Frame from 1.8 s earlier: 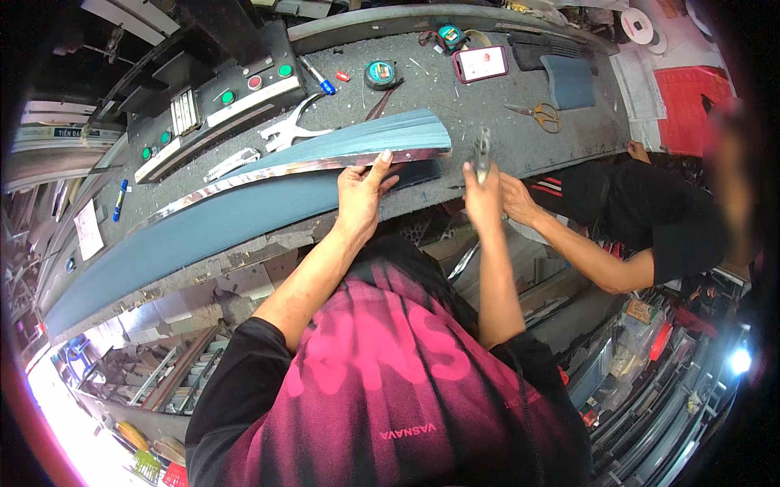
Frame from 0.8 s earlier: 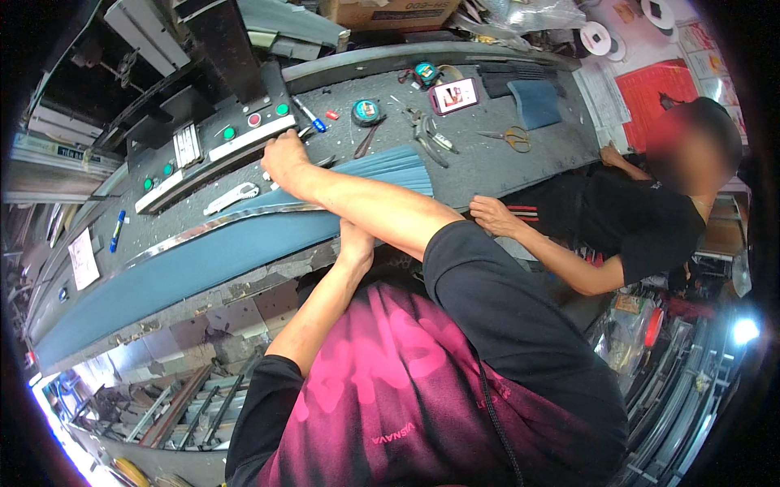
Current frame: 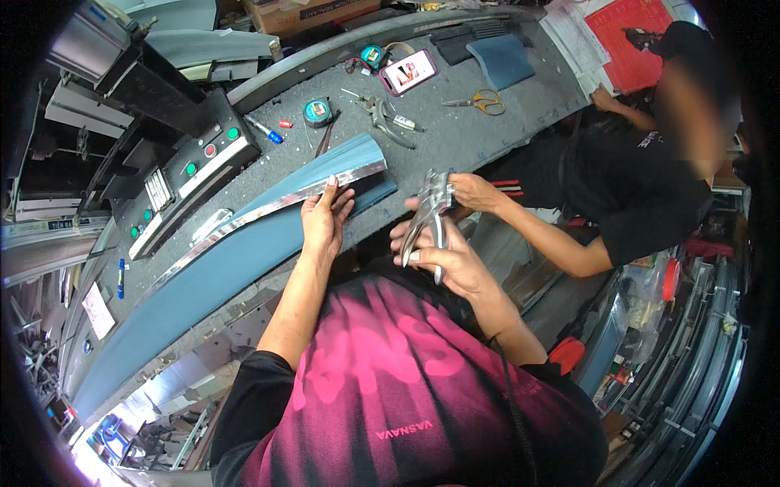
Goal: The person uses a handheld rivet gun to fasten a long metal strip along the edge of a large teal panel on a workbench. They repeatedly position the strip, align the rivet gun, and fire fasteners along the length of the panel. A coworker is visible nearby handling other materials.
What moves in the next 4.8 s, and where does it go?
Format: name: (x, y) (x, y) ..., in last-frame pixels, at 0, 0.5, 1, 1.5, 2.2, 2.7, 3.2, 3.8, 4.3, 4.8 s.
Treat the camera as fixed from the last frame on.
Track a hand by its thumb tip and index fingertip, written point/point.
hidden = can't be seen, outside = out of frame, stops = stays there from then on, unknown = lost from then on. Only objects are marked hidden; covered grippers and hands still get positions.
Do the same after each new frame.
long teal pleated panel with shiny metal edge strip: (225, 259) (212, 277) (222, 269) (229, 265) (231, 266) (232, 264) (221, 266) (209, 271) (202, 281) (191, 290)
dark grey metal riveting pliers: (384, 121) (384, 121) (384, 121) (384, 121) (384, 121) (384, 121) (384, 121) (380, 112) (409, 125) (273, 220)
shiny silver punch pliers: (429, 217) (368, 212) (365, 207) (363, 206) (361, 206) (358, 209) (421, 173) (388, 121) (415, 128) (291, 215)
left hand: (332, 178)/(337, 183) (330, 187)/(333, 185) (332, 189)/(335, 184) (332, 190)/(333, 183) (330, 191)/(331, 183) (327, 192)/(328, 185) (330, 180)/(333, 183) (329, 171)/(332, 174) (287, 173)/(288, 168) (179, 280)/(165, 269)
right hand: (411, 252)/(405, 210) (364, 241)/(365, 217) (359, 232)/(368, 210) (355, 229)/(363, 211) (354, 226)/(362, 212) (351, 228)/(358, 213) (411, 198)/(416, 183) (387, 132)/(396, 110) (408, 139)/(420, 125) (288, 235)/(286, 204)

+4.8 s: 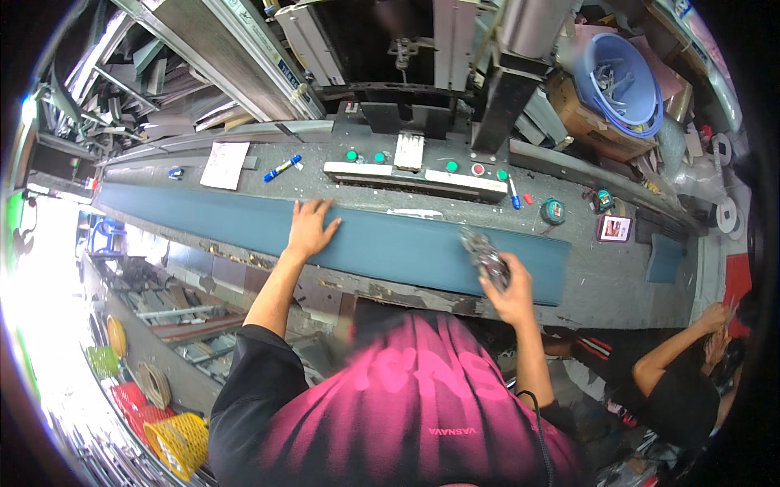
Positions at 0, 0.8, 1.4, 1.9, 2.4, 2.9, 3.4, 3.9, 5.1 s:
long teal pleated panel with shiny metal edge strip: (341, 237) (277, 231) (284, 225) (302, 233) (304, 235) (304, 234) (305, 233) (309, 235) (314, 236)
dark grey metal riveting pliers: (487, 262) (282, 176) (305, 186) (342, 236) (365, 278) (344, 244) (342, 205) (338, 213) (339, 191)
shiny silver punch pliers: (490, 265) (283, 176) (313, 163) stops
left hand: (338, 221)/(333, 201) (339, 223)/(342, 212) (335, 220)/(338, 211) (326, 217)/(325, 208) (320, 214)/(323, 207) (323, 210)/(325, 207) (329, 207)/(329, 203) (333, 210)/(336, 207) (326, 211)/(328, 204)
right hand: (482, 279)/(496, 256) (289, 181)/(293, 160) (276, 194)/(283, 180) (333, 251)/(360, 235) (358, 299)/(371, 287) (341, 263)/(351, 260) (339, 225)/(352, 226) (335, 230)/(346, 229) (345, 214)/(355, 202)

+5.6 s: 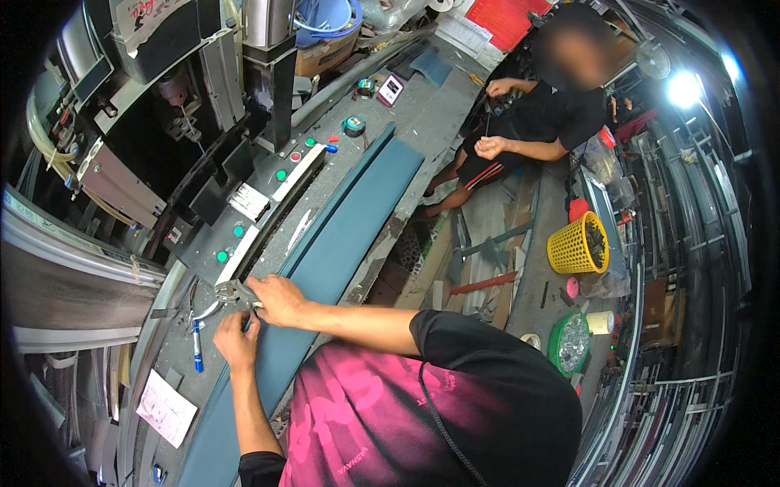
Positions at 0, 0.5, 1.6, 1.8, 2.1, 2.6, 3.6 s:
long teal pleated panel with shiny metal edge strip: (283, 335) (280, 337) (282, 344) (262, 352) (260, 358) stops
dark grey metal riveting pliers: (241, 295) (238, 297) (259, 306) (257, 300) (271, 301) (290, 293) (296, 321)
left hand: (251, 316)/(246, 317) (248, 320)/(242, 319) (238, 321)/(244, 318) (244, 316)/(252, 318) (249, 312)/(261, 316) stops
right hand: (261, 306)/(256, 286) (261, 306)/(252, 289) (271, 312)/(260, 297) (277, 305)/(265, 293) (281, 301)/(271, 293) (288, 311)/(287, 294) (295, 338)/(301, 328)

